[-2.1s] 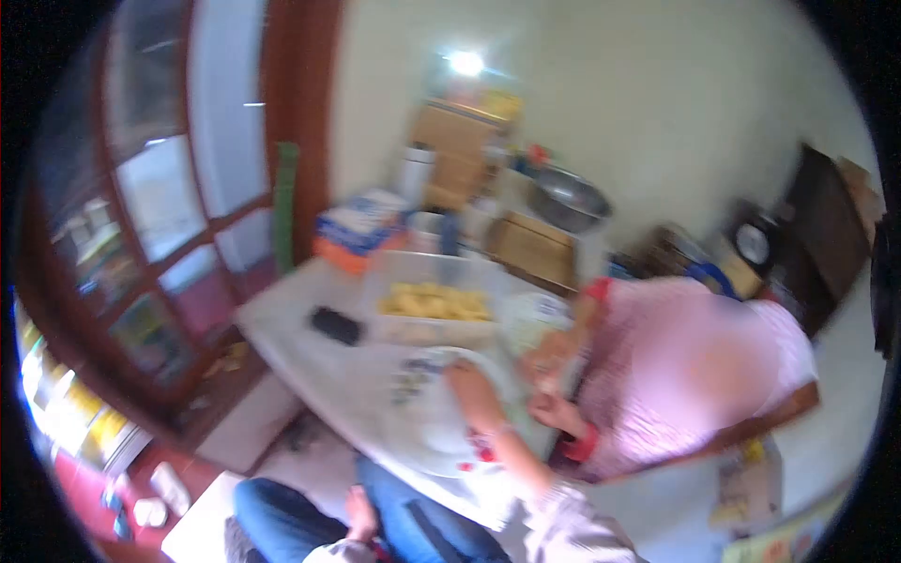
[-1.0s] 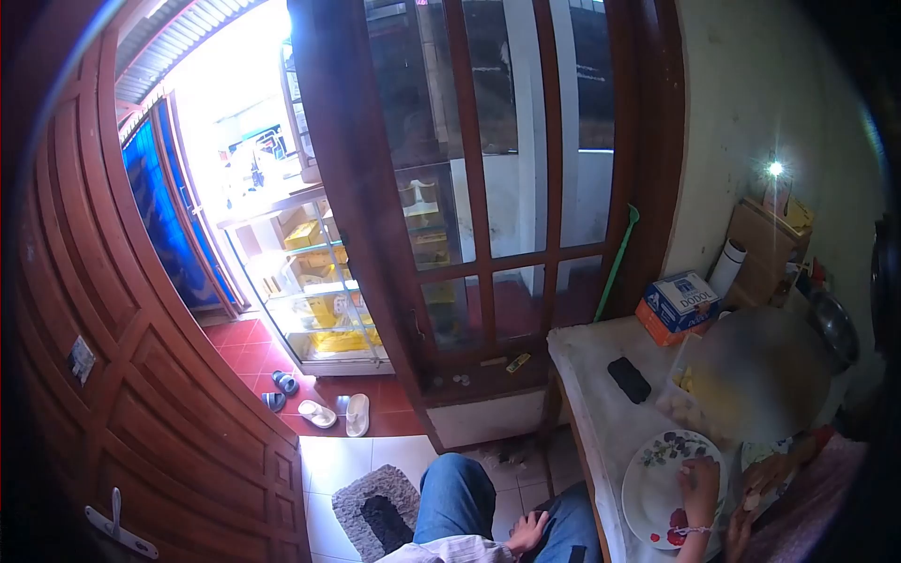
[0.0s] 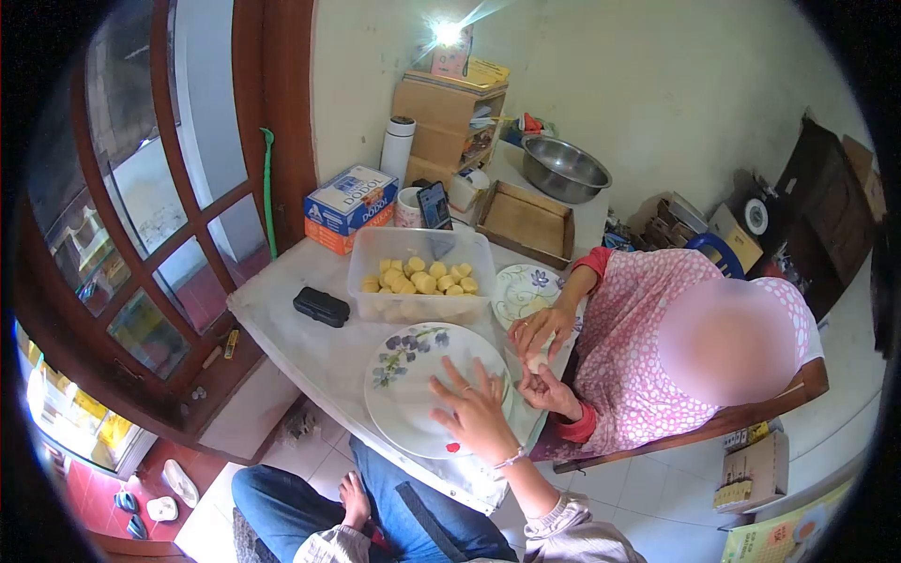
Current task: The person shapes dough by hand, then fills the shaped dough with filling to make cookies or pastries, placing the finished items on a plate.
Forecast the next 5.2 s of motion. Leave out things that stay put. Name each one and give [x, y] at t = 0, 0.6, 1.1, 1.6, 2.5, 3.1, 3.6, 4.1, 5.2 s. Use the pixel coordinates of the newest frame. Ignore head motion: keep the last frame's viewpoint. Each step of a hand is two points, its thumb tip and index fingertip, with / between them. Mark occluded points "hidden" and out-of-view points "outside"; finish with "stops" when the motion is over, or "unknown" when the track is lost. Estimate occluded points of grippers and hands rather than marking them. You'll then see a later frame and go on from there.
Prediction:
left hand: [358, 479]/[354, 471] [356, 481]/[351, 473] [314, 457]/[307, 437] [401, 432]/[389, 400] [434, 417]/[422, 377] [427, 414]/[410, 376] [419, 417]/[411, 379] [418, 417]/[413, 379] [416, 420]/[412, 386]
right hand: [432, 413]/[432, 384] [434, 411]/[427, 389] [434, 406]/[429, 390] [446, 418]/[432, 385] [454, 402]/[437, 387] [455, 400]/[435, 383] [446, 410]/[430, 389] [440, 411]/[427, 389] [439, 404]/[423, 383]

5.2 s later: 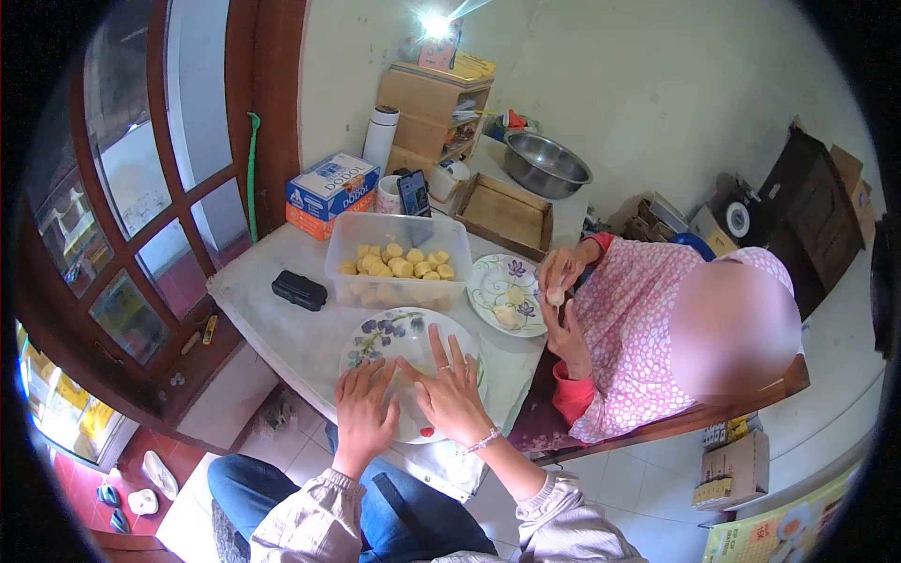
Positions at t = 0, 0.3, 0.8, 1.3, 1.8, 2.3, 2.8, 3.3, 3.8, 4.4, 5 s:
small pale dough piece: [405, 369] [406, 374] [406, 374] [412, 381] [417, 391] [419, 391] [413, 390] [418, 391] [412, 393] [406, 391] [413, 387]
left hand: [394, 401]/[390, 366] [392, 398]/[386, 364] [403, 389]/[402, 374] [406, 386]/[403, 376] [404, 407]/[412, 391] [410, 411]/[411, 388] [404, 404]/[408, 381] [409, 406]/[409, 381] [403, 406]/[403, 377] [392, 420]/[386, 381] [391, 420]/[386, 380]
right hand: [419, 385]/[401, 363] [451, 364]/[435, 342] [416, 388]/[409, 369] [421, 379]/[414, 370] [441, 406]/[430, 400] [461, 393]/[427, 380] [452, 396]/[421, 383] [463, 388]/[421, 371] [442, 412]/[413, 391] [439, 401]/[403, 383] [437, 408]/[403, 391]

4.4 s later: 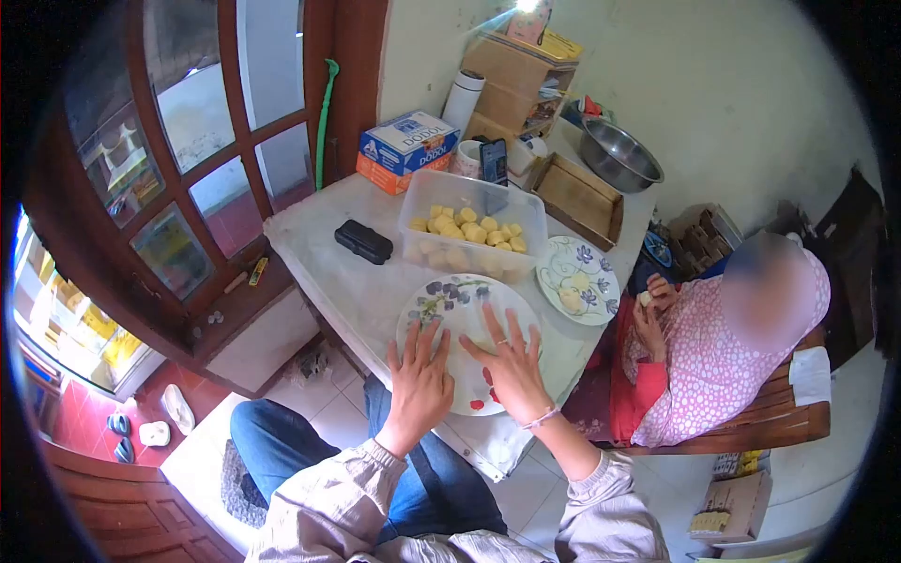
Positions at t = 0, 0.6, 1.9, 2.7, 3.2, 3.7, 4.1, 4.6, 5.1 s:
left hand: [443, 375]/[445, 332] [443, 375]/[445, 331] [450, 376]/[462, 337] [458, 373]/[468, 344] [472, 369]/[481, 338] [455, 360]/[470, 331] [456, 382]/[466, 345] [451, 379]/[458, 338] [451, 389]/[456, 348]
right hand: [496, 362]/[462, 338] [492, 370]/[460, 346] [500, 373]/[472, 346] [518, 358]/[482, 336] [501, 362]/[482, 333] [494, 362]/[473, 337] [495, 361]/[472, 334] [487, 363]/[463, 335] [495, 365]/[457, 332]

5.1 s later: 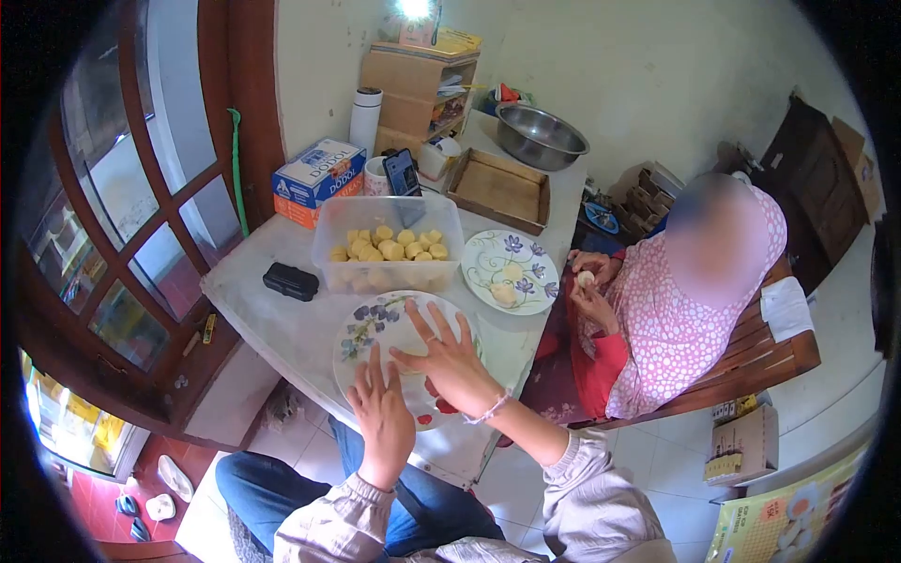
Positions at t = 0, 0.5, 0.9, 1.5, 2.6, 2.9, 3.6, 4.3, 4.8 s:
left hand: [394, 405]/[389, 364] [369, 394]/[379, 353] [367, 394]/[382, 353] [369, 390]/[389, 358] [390, 406]/[410, 370] [388, 404]/[411, 368] [398, 390]/[391, 358] [380, 389]/[389, 354] [380, 382]/[365, 347]
right hand: [434, 372]/[386, 348] [438, 370]/[404, 352] [432, 374]/[396, 358] [437, 377]/[399, 354] [444, 389]/[424, 373] [460, 379]/[422, 365] [454, 369]/[415, 354] [437, 371]/[401, 347] [435, 372]/[395, 347]

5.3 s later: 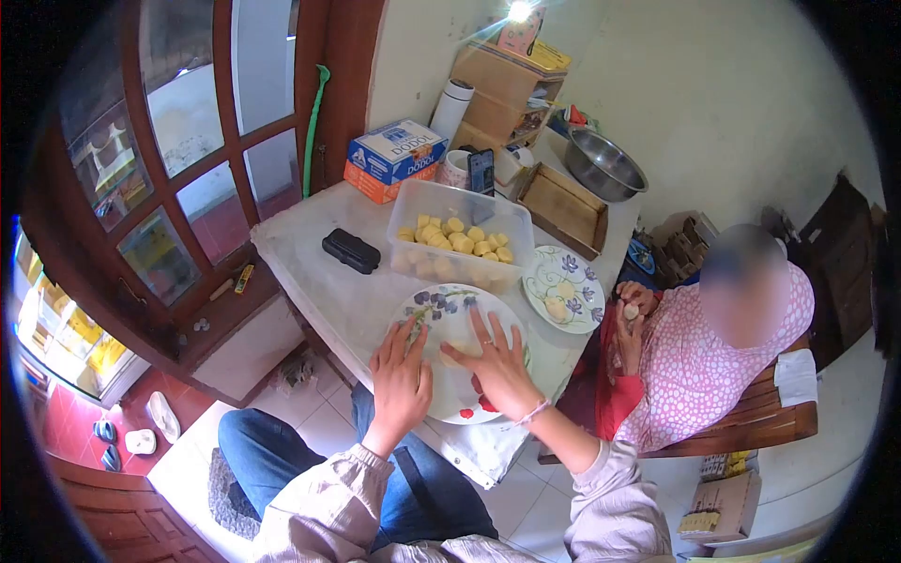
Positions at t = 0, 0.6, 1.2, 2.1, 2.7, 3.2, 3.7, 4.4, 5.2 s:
small pale dough piece: [450, 356] [453, 351] [456, 350] [465, 352] [470, 353] [461, 356] [461, 355] [452, 354] [442, 356]
left hand: [425, 366]/[423, 329] [423, 366]/[424, 330] [429, 373]/[442, 343] [435, 378]/[446, 342] [450, 380]/[458, 344] [458, 390]/[447, 349] [447, 388]/[440, 346] [427, 378]/[418, 336] [423, 381]/[414, 337]
right hand: [484, 373]/[442, 345] [487, 377]/[440, 354] [489, 377]/[450, 361] [489, 383]/[450, 359] [500, 383]/[462, 358] [502, 377]/[465, 353] [494, 380]/[459, 358] [486, 382]/[442, 363] [484, 368]/[436, 344]

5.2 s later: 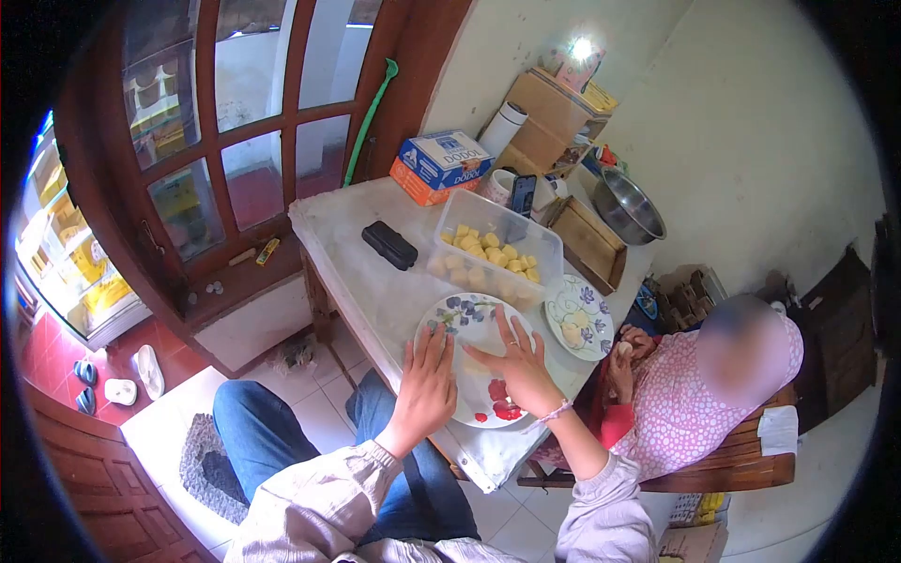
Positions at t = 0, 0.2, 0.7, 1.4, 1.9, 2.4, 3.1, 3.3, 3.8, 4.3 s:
left hand: [449, 380]/[447, 336] [449, 380]/[447, 336] [467, 379]/[465, 345] [456, 380]/[463, 340] [455, 375]/[458, 335] [456, 375]/[458, 337] [455, 376]/[459, 338] [454, 378]/[458, 340] [452, 378]/[455, 338] [456, 382]/[468, 351]
right hand: [503, 376]/[465, 347] [502, 381]/[466, 349] [511, 375]/[482, 342] [513, 381]/[496, 350] [518, 393]/[487, 363] [521, 389]/[487, 359] [502, 380]/[470, 359] [501, 377]/[467, 361] [498, 388]/[465, 366] [507, 387]/[476, 369]

